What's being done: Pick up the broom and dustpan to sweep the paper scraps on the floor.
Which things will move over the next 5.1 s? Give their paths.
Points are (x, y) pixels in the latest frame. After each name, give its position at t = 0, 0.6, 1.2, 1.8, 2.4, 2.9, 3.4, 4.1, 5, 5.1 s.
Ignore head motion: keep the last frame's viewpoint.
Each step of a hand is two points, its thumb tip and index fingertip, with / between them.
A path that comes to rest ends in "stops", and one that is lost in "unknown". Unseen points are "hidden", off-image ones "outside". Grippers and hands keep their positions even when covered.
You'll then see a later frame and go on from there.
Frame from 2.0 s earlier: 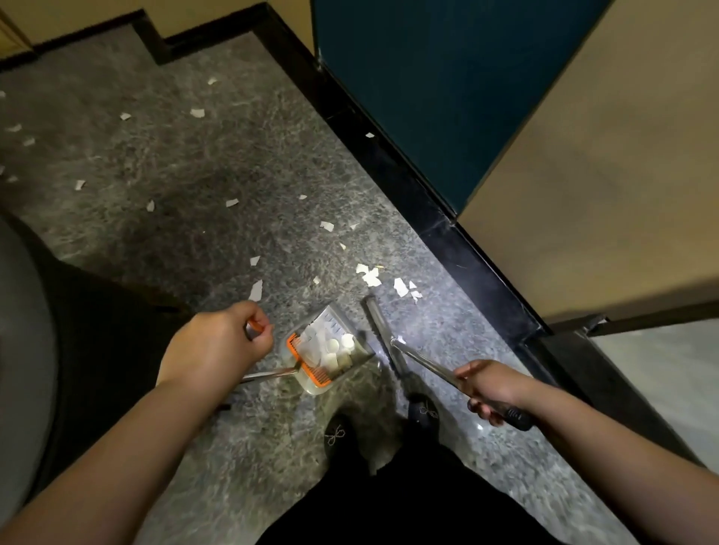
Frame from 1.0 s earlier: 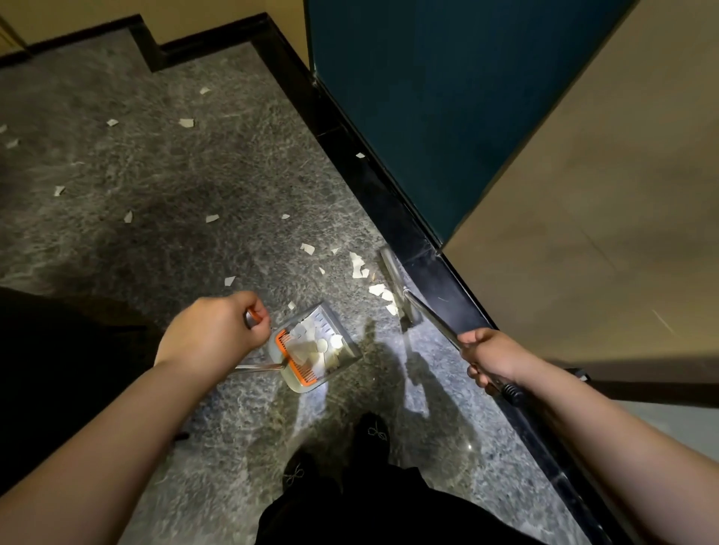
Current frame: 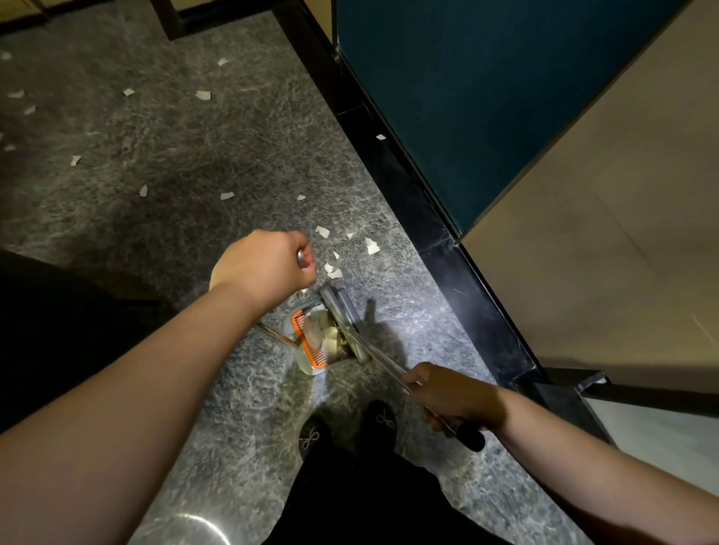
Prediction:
grey broom with metal handle: (366, 345) (362, 303) (393, 195) (348, 199) (293, 285) (289, 296) (284, 256) (259, 335) (217, 254) (212, 239)
grey dustpan with orange comb: (324, 337) (280, 331) (261, 239) (249, 231) (222, 274) (210, 302) (192, 342) (177, 370) (147, 380) (139, 380)
pile of white paper scraps: (327, 338) (285, 333) (263, 234) (251, 230) (226, 274) (214, 301) (197, 345) (179, 367) (149, 378) (143, 375)
left hand: (308, 265)/(302, 267) (222, 278)/(212, 283) (206, 200)/(196, 197) (191, 190)/(182, 192) (183, 226)/(177, 230) (174, 264)/(168, 269) (108, 323)/(101, 329) (113, 322)/(108, 329) (29, 414)/(27, 422) (22, 418)/(18, 425)
right hand: (416, 396)/(414, 393) (416, 355)/(407, 342) (433, 216)/(428, 218) (398, 225)/(389, 217) (340, 301)/(331, 297) (353, 320)/(347, 318) (345, 270)/(343, 264) (316, 329)/(313, 327) (276, 240)/(271, 238) (267, 225)/(261, 224)

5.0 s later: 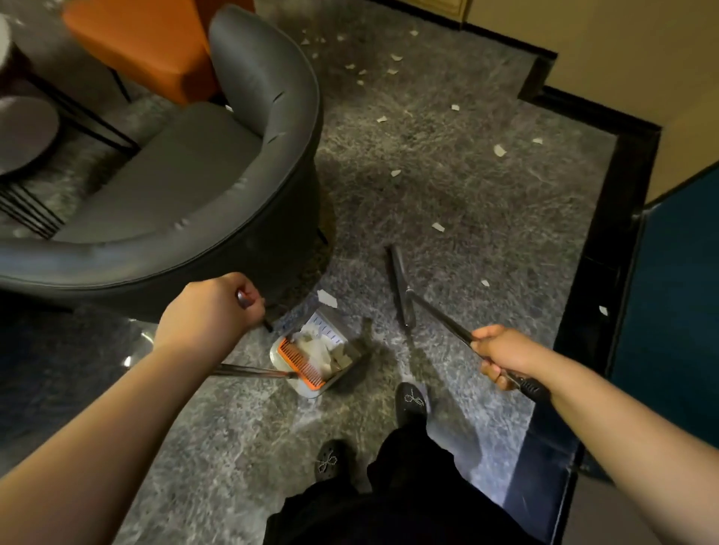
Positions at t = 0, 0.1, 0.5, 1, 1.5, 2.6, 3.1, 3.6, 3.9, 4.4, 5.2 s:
grey broom with metal handle: (425, 305) (432, 290) (430, 264) (380, 283) (353, 335) (378, 281) (337, 344) (361, 334) (417, 319) (571, 271) (556, 195)
grey dustpan with orange comb: (317, 352) (313, 345) (307, 324) (303, 323) (290, 342) (284, 335) (277, 345) (280, 364) (340, 328) (512, 242) (539, 133)
pile of white paper scraps: (319, 352) (317, 345) (310, 321) (307, 321) (297, 338) (289, 332) (281, 342) (284, 361) (340, 326) (512, 238) (540, 132)
left hand: (256, 300)/(252, 305) (251, 297)/(248, 301) (246, 291)/(241, 294) (248, 295)/(244, 297) (244, 299)/(239, 302) (240, 295)/(235, 300) (239, 300)/(234, 304) (231, 312)/(227, 315) (281, 286)/(276, 289) (461, 192)/(454, 190) (499, 89)/(493, 87)
right hand: (474, 347)/(470, 338) (479, 327)/(474, 319) (476, 283)/(472, 283) (422, 292)/(420, 291) (416, 343)/(404, 339) (419, 302)/(419, 298) (389, 359)/(386, 353) (420, 372)/(419, 360) (471, 376)/(472, 368) (611, 337)/(616, 338) (583, 225)/(577, 229)

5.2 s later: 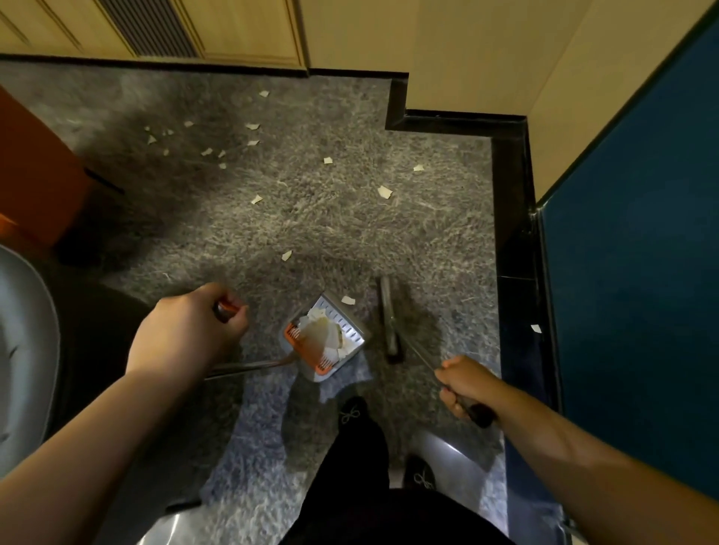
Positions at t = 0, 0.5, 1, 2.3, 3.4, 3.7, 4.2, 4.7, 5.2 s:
grey broom with metal handle: (402, 335) (417, 267) (555, 277) (589, 274) (557, 240) (552, 243) (430, 244) (458, 220) (541, 225)
grey dustpan with orange comb: (324, 337) (338, 246) (484, 240) (555, 234) (541, 223) (494, 219) (401, 230) (383, 218) (442, 194)
pile of white paper scraps: (324, 335) (340, 244) (488, 240) (557, 231) (542, 223) (494, 218) (400, 229) (381, 216) (442, 193)
left hand: (247, 310)/(238, 312) (293, 223)/(288, 219) (433, 205)/(432, 200) (513, 206)/(513, 202) (487, 197)/(486, 193) (439, 200)/(436, 197) (340, 224)/(334, 222) (328, 204)/(320, 203) (392, 180)/(385, 177)
right hand: (440, 370)/(437, 374) (450, 322)/(449, 329) (581, 337)/(581, 338) (621, 332)/(621, 331) (597, 285)/(588, 288) (587, 277)/(588, 282) (476, 273)/(469, 272) (493, 261)/(488, 259) (569, 258)/(571, 254)

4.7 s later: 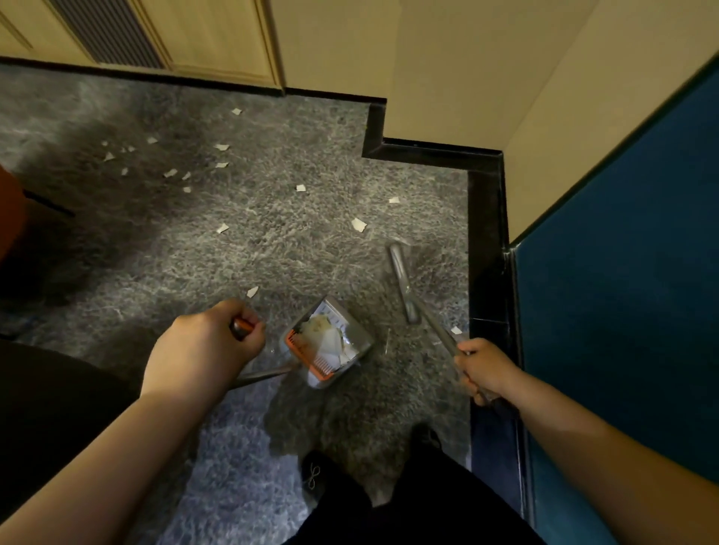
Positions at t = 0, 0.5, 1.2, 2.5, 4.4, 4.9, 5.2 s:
grey broom with metal handle: (421, 306) (507, 312) (342, 290) (277, 309) (384, 136) (391, 126) (351, 127)
grey dustpan with orange comb: (328, 343) (397, 306) (292, 335) (188, 372) (288, 148) (303, 118) (289, 111)
pile of white paper scraps: (326, 340) (397, 305) (290, 334) (187, 370) (290, 148) (303, 117) (290, 110)
left hand: (263, 329)/(253, 329) (341, 290)/(333, 289) (224, 364)/(215, 367) (124, 408)/(114, 409) (243, 141)/(237, 136) (253, 117)/(249, 114) (242, 114)/(237, 114)
right hand: (456, 357)/(451, 353) (535, 352)/(537, 352) (388, 307)/(383, 311) (328, 281)/(321, 284) (407, 156)/(408, 159) (414, 132)/(412, 142) (378, 136)/(374, 140)

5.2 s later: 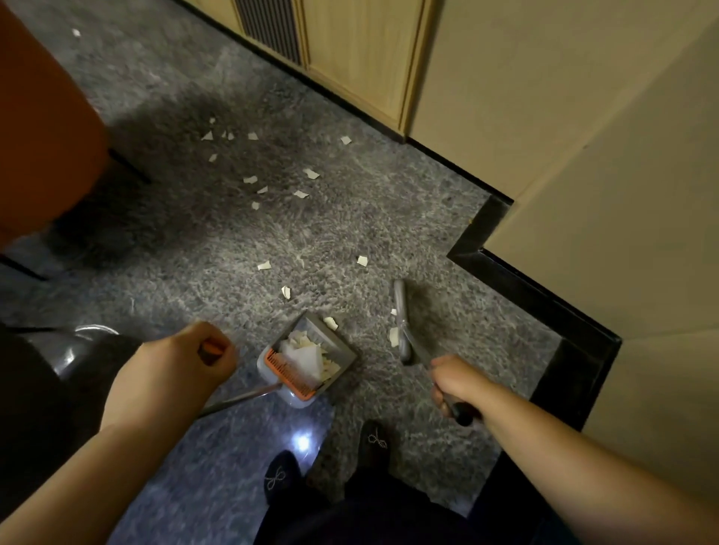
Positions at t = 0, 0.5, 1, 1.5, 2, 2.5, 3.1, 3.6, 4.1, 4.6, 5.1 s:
grey broom with metal handle: (410, 338) (341, 301) (342, 292) (260, 292) (220, 246) (253, 215) (210, 247) (170, 294) (154, 276) (197, 179) (230, 107)
grey dustpan with orange comb: (306, 358) (267, 347) (205, 326) (107, 302) (52, 280) (103, 261) (104, 255) (76, 295) (42, 299) (75, 186) (92, 101)
pile of white paper scraps: (307, 357) (268, 346) (208, 324) (107, 301) (55, 281) (106, 259) (107, 254) (80, 293) (48, 299) (77, 183) (95, 100)
left hand: (231, 350)/(220, 354) (180, 348)/(171, 349) (116, 289)/(106, 286) (34, 265)/(19, 264) outside (51, 236)/(46, 235) (52, 228)/(46, 228) (31, 253)/(26, 251) outside outside (21, 76)/(16, 75)
right hand: (437, 377)/(428, 381) (390, 327)/(381, 318) (375, 319)/(371, 308) (280, 326)/(269, 327) (246, 273)/(251, 267) (282, 229)/(284, 227) (251, 252)/(244, 256) (209, 300)/(211, 300) (200, 288)/(202, 284) (237, 198)/(239, 195) (260, 125)/(267, 127)

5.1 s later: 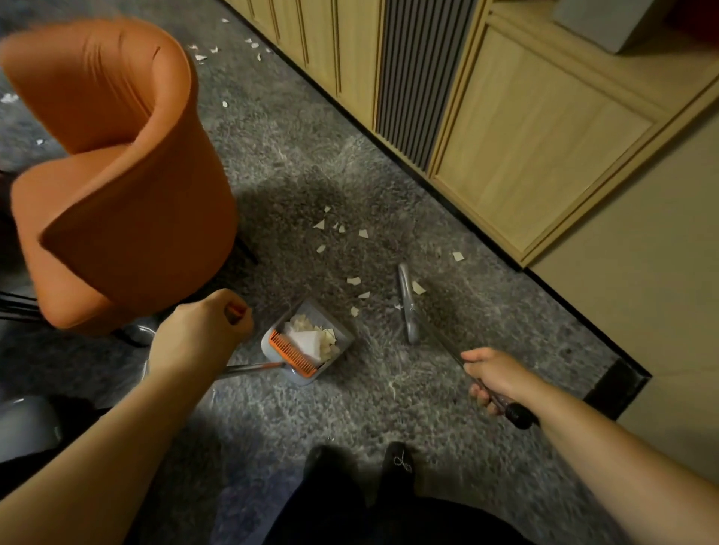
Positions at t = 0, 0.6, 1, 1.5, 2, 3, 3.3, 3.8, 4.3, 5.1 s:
grey broom with metal handle: (425, 321) (426, 264) (448, 247) (394, 251) (339, 276) (443, 220) (486, 204) (456, 186) (377, 156) (336, 124)
grey dustpan with orange comb: (307, 342) (309, 266) (329, 242) (328, 235) (305, 246) (356, 199) (379, 177) (373, 152) (322, 122) (278, 123)
pile of white paper scraps: (310, 340) (312, 265) (330, 241) (331, 235) (305, 246) (357, 196) (380, 176) (374, 151) (323, 121) (279, 121)
left hand: (247, 313)/(242, 310) (281, 218)/(275, 217) (288, 199)/(282, 197) (287, 205)/(283, 200) (278, 204)/(274, 202) (321, 157)/(314, 157) (345, 139)/(338, 136) (329, 127)/(324, 125) (275, 103)/(270, 101) (234, 115)/(229, 110)
right hand: (466, 366)/(463, 353) (452, 298)/(450, 293) (469, 271)/(466, 270) (425, 271)/(411, 271) (378, 297)/(367, 295) (461, 247)/(460, 246) (500, 225)/(498, 226) (478, 194)/(472, 201) (398, 163)/(394, 170) (365, 128)/(360, 134)

